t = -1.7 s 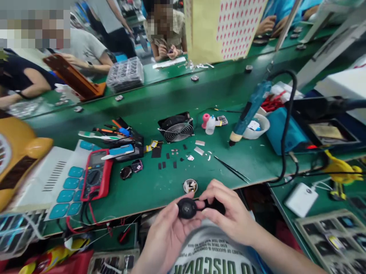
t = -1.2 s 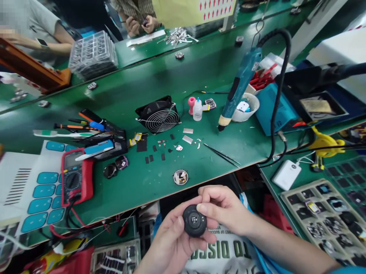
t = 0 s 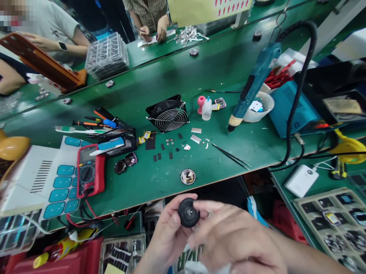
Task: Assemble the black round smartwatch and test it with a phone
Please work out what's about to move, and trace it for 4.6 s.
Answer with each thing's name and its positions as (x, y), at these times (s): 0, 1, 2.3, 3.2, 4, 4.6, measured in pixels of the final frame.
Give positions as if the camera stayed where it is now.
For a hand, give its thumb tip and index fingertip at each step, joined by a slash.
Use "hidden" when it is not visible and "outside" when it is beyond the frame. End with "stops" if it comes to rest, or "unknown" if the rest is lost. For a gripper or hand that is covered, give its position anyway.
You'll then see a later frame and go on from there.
black round smartwatch back cover: (189, 213) (162, 184) (181, 180) (193, 189) (193, 200) (192, 198)
round smartwatch body with screen: (188, 177) (188, 177) (212, 176) (211, 196) (214, 205) (214, 204)
left hand: (180, 213)/(192, 196) (179, 179)/(175, 183) (185, 180)/(181, 166) (190, 191)/(193, 183) (192, 203)/(195, 192) (190, 202)/(195, 192)
right hand: outside/(197, 271) (197, 177)/(195, 178) (200, 176)/(201, 178) (198, 196)/(200, 198) (201, 202)/(204, 203) (200, 203)/(203, 203)

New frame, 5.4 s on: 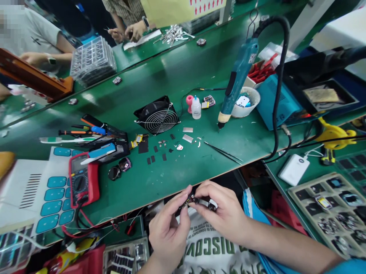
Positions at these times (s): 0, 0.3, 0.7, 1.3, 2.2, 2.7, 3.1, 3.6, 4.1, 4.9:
black round smartwatch back cover: (184, 203) (184, 203) (182, 193) (185, 209) (190, 200) (187, 203) (192, 220) (190, 217) (186, 210) (190, 209)
round smartwatch body with screen: (205, 203) (205, 204) (200, 196) (186, 209) (191, 198) (188, 202) (192, 219) (190, 216) (186, 207) (190, 209)
left hand: (184, 207)/(188, 196) (184, 207)/(187, 196) (184, 196)/(185, 187) (193, 202)/(190, 196) (188, 202)/(189, 190) (186, 210)/(186, 191) (188, 229)/(193, 205) (184, 225)/(195, 203) (180, 209)/(179, 207) (191, 228)/(184, 194)
right hand: (191, 203)/(195, 203) (192, 203)/(195, 204) (190, 194)/(191, 195) (188, 213)/(186, 210) (193, 203)/(192, 194) (193, 224)/(188, 207) (195, 234)/(185, 209) (192, 220)/(181, 207) (190, 219)/(192, 212) (198, 206)/(197, 205)

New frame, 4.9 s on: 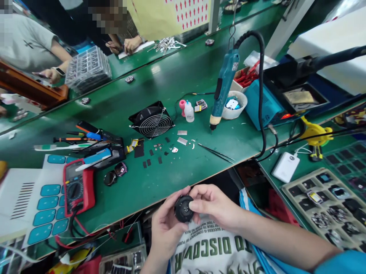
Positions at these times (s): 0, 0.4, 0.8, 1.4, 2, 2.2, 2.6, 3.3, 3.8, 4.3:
black round smartwatch back cover: (184, 209) (181, 206) (185, 214) (174, 211) (177, 211) (179, 209) (184, 233) (180, 204) (165, 209) (125, 212)
round smartwatch body with screen: (184, 209) (180, 206) (183, 214) (174, 209) (177, 211) (179, 209) (183, 233) (180, 203) (164, 208) (125, 212)
left hand: (185, 227)/(179, 194) (179, 218)/(180, 193) (177, 224)/(186, 202) (170, 213)/(176, 204) (177, 217)/(178, 210) (179, 213)/(179, 206) (184, 228)/(185, 223) (185, 210)/(177, 192) (166, 219)/(157, 205) (114, 227)/(119, 225)
right hand: (190, 205)/(192, 205) (185, 214)/(189, 208) (185, 227)/(177, 205) (178, 216)/(176, 198) (186, 216)/(180, 211) (187, 212)/(182, 210) (187, 222)/(180, 228) (179, 200)/(184, 200) (156, 216)/(158, 202) (139, 217)/(135, 209)

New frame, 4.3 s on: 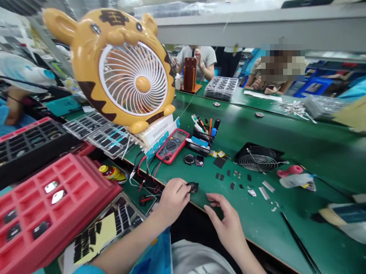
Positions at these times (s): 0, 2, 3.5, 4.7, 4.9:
black round smartwatch back cover: (192, 187) (201, 195) stops
round smartwatch body with screen: (192, 187) (201, 195) stops
red test probe with lead: hidden (153, 198) (148, 201) (194, 251) (199, 243)
black test probe with lead: hidden (162, 201) (220, 248) (198, 251) (206, 241)
left hand: (188, 190)/(192, 193) (170, 197)/(170, 204) (146, 201)/(144, 195) (220, 249)/(225, 248) (217, 249)/(220, 240)
right hand: (207, 205)/(206, 196) (199, 223)/(199, 233) (210, 245)/(207, 252) (200, 261)/(194, 236) (213, 235)/(209, 223)

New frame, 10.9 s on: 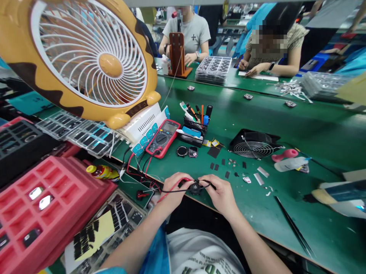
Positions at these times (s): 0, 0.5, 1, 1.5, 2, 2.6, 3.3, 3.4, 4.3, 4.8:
black round smartwatch back cover: (195, 187) (195, 187) (194, 187) (203, 208) (230, 213) (232, 220) hidden hidden hidden hidden
round smartwatch body with screen: (195, 188) (195, 188) (194, 188) (203, 207) (230, 213) (231, 221) (248, 243) (248, 243) (237, 227) (235, 227)
red test probe with lead: (184, 180) (179, 196) (172, 203) hidden hidden hidden hidden hidden hidden hidden
black test probe with lead: (209, 183) (210, 207) (176, 201) hidden hidden hidden hidden hidden hidden hidden
left hand: (192, 180)/(192, 183) (189, 200)/(187, 200) (186, 215)/(183, 213) (207, 207)/(203, 205) (226, 220)/(224, 203) (239, 225)/(238, 209) (260, 259)/(268, 236) (260, 262)/(269, 237) (237, 227)/(249, 221) (237, 228)/(246, 221)
right hand: (202, 180)/(197, 183) (201, 204)/(197, 208) (193, 193)/(193, 176) (203, 211)/(203, 197) (242, 220)/(247, 226) (246, 227)/(245, 226) (283, 252)/(260, 238) (280, 250)/(259, 237) (246, 231)/(242, 217) (244, 229)/(240, 218)

